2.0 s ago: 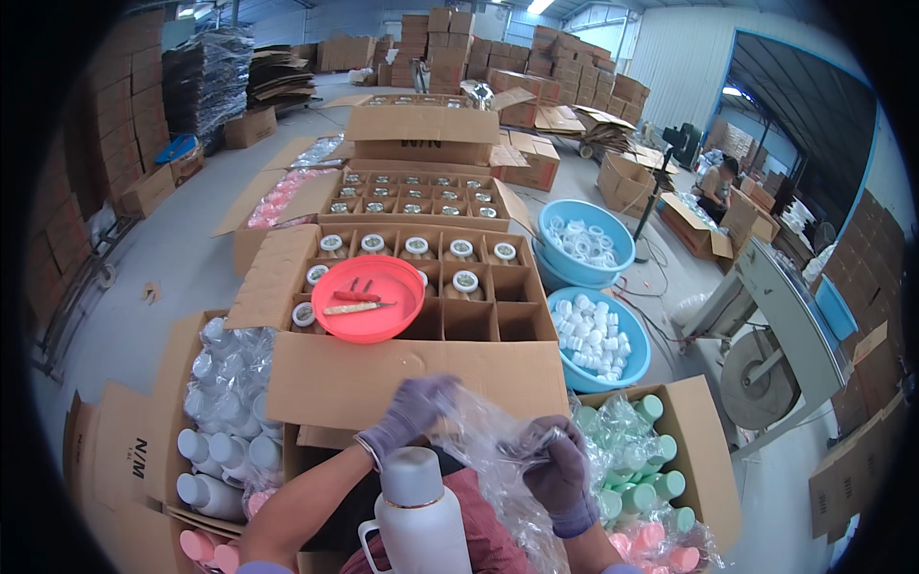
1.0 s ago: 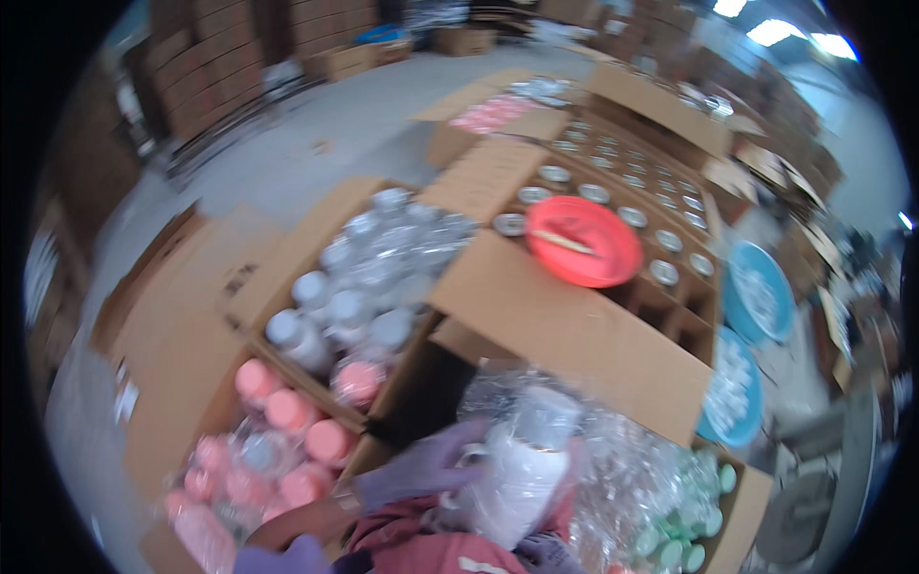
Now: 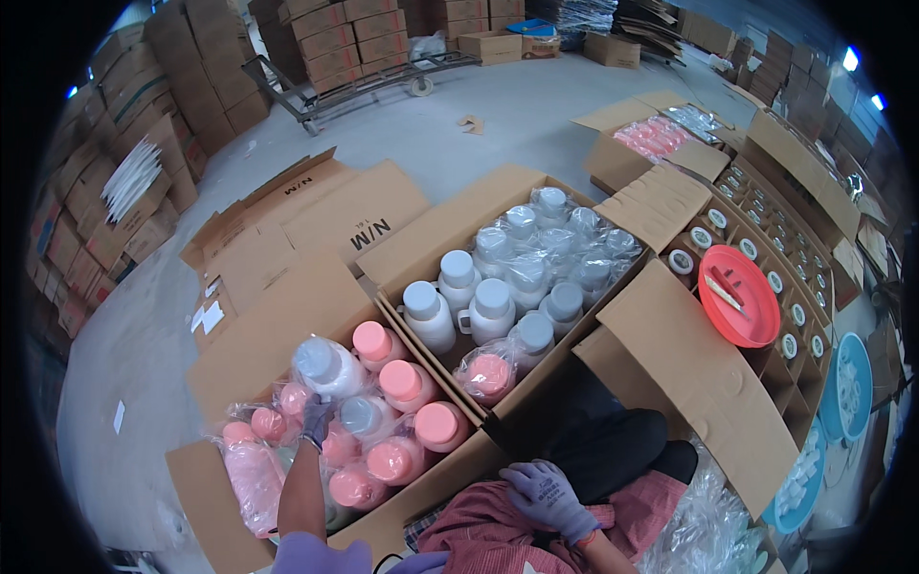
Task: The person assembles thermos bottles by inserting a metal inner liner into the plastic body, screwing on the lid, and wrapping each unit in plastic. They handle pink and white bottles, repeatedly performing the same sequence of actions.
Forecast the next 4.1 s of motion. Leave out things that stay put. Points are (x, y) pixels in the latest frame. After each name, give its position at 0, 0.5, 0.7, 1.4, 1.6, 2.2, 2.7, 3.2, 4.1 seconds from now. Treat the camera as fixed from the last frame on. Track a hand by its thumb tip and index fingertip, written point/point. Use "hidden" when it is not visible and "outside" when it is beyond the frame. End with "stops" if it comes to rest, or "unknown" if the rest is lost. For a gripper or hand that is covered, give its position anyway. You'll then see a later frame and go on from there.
pink thermos body: (449, 429) (449, 430) (453, 413) (674, 479) (686, 463) hidden hidden hidden (665, 460)
pink cup lid: (435, 422) (434, 420) (405, 402) (679, 315) (736, 293) (739, 299) stops
pink thermos base with black center: hidden hidden hidden (704, 433) (682, 451) (675, 452) (672, 447) (685, 414) (703, 358)
left hand: (332, 401)/(330, 393) (433, 440)/(433, 399) (409, 431)/(414, 365) (670, 288)/(675, 288) (733, 301)/(733, 259) (654, 420)/(659, 422) (647, 411)/(661, 416) (671, 458)/(685, 426) (697, 352)/(696, 352)
right hand: (509, 493)/(504, 473) (507, 490)/(503, 468) (535, 444)/(549, 414) (695, 457)/(711, 445) (667, 481)/(670, 468) (668, 481)/(668, 471) (679, 482)/(688, 457) (686, 480)/(685, 449) (752, 368)/(757, 364)

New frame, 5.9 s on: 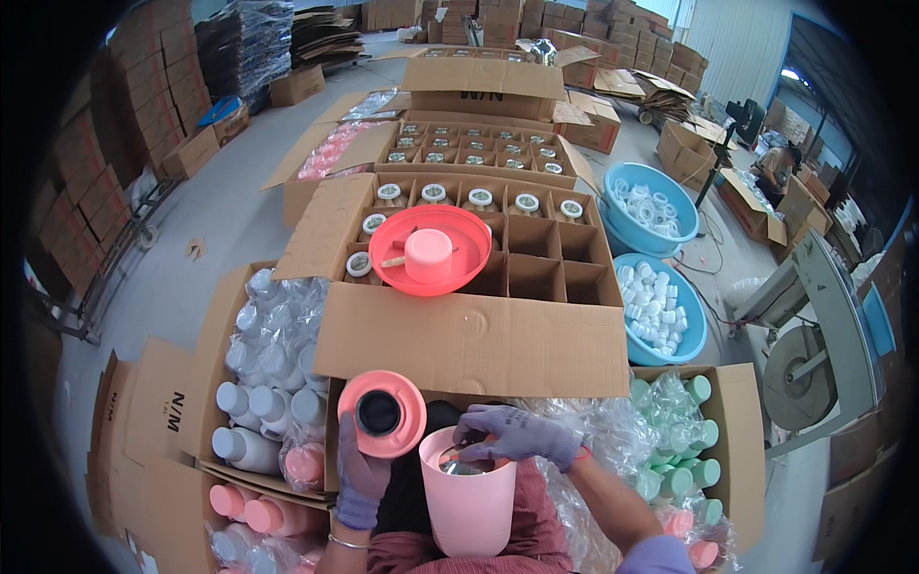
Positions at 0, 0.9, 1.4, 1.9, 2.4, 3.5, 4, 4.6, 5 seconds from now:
pink thermos body: (470, 502) (469, 504) (471, 506) (532, 517) (519, 506) (457, 505) (474, 498) (437, 479) (415, 467)
pink thermos base with black center: (381, 413) (469, 445) (474, 454) (590, 492) (589, 466) (461, 445) (468, 471) (463, 456) (437, 471)
left hand: (387, 434)/(368, 408) (458, 472)/(467, 451) (450, 435)/(461, 414) (480, 531)/(475, 492) (485, 489)/(490, 472) (467, 471)/(484, 454) (478, 463)/(494, 435) (407, 486)/(408, 456) (389, 509)/(398, 484)
right hand: (461, 457)/(464, 440) (499, 428)/(477, 424) (504, 503)/(486, 468) (589, 468)/(580, 453) (592, 468)/(571, 428) (440, 493)/(432, 407) (478, 506)/(430, 443) (648, 308)/(649, 304) (649, 363)/(660, 358)

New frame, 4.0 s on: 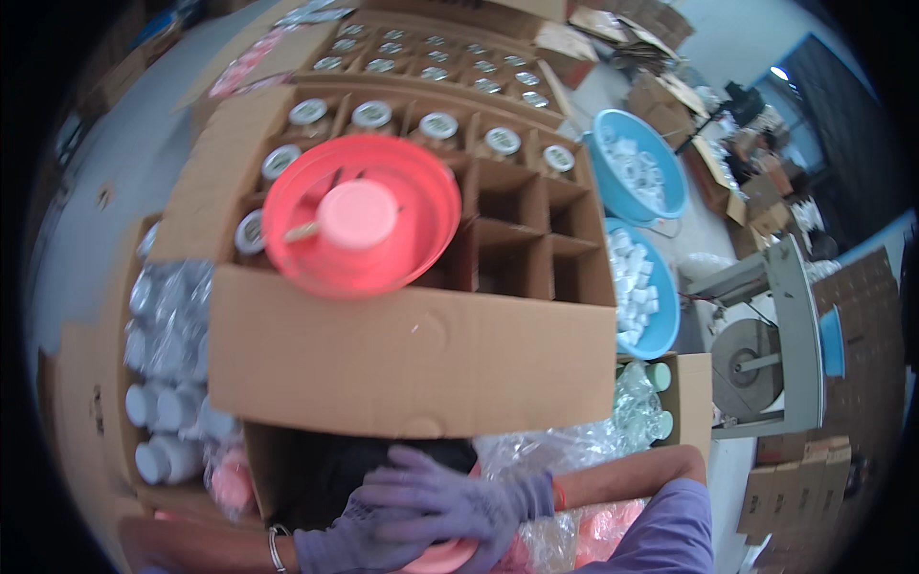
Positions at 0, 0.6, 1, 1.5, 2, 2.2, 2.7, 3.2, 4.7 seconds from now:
pink thermos body: (442, 563) (402, 552) (377, 544) (352, 535) (259, 522) (213, 501) (226, 513) outside outside
pink cup lid: (356, 217) (356, 217) (356, 217) (356, 217) (356, 217) (357, 207) (384, 448) (421, 503) (447, 572)
pink thermos base with black center: (437, 550) (413, 491) (379, 488) (238, 486) (188, 494) (177, 485) (168, 468) hidden hidden
white stopper: hidden hidden hidden (502, 501) (389, 463) (324, 372) hidden hidden hidden
left hand: (444, 533)/(461, 500) (361, 552)/(348, 497) (338, 545)/(340, 511) (307, 543)/(306, 562) (274, 527)/(278, 534) (255, 500)/(260, 501) (274, 502)/(276, 490) outside (383, 484)/(403, 462)
right hand: outside/(384, 528) (624, 292)/(624, 285) (602, 333)/(614, 328) (517, 511)/(513, 480) (392, 478)/(385, 452) (341, 231)/(369, 164) (389, 461)/(390, 357) (422, 501)/(392, 428) (556, 437)/(563, 430)

